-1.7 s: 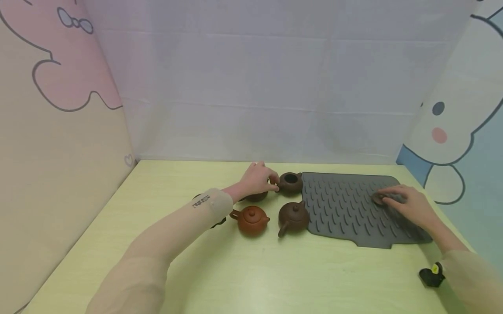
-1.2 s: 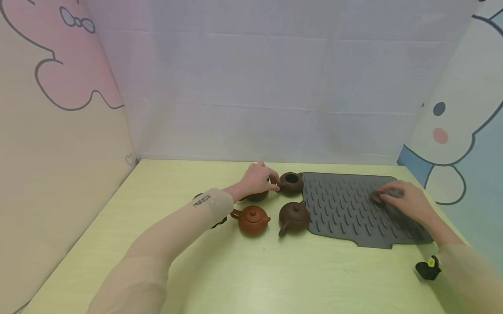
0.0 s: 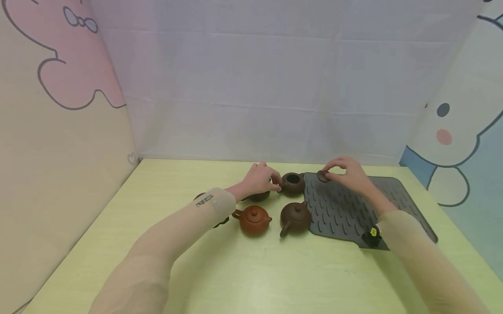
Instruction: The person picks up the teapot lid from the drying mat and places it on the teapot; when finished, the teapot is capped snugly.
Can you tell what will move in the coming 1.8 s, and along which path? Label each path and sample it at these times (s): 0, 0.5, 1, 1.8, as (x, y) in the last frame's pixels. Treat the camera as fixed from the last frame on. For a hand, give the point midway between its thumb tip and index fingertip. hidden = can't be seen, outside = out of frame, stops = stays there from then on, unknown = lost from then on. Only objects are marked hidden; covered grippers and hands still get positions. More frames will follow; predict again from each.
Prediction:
dark brown round teapot lid: (324, 176) (305, 174) (294, 177) (293, 179)
right hand: (323, 173) (305, 172) (293, 172) (292, 175)

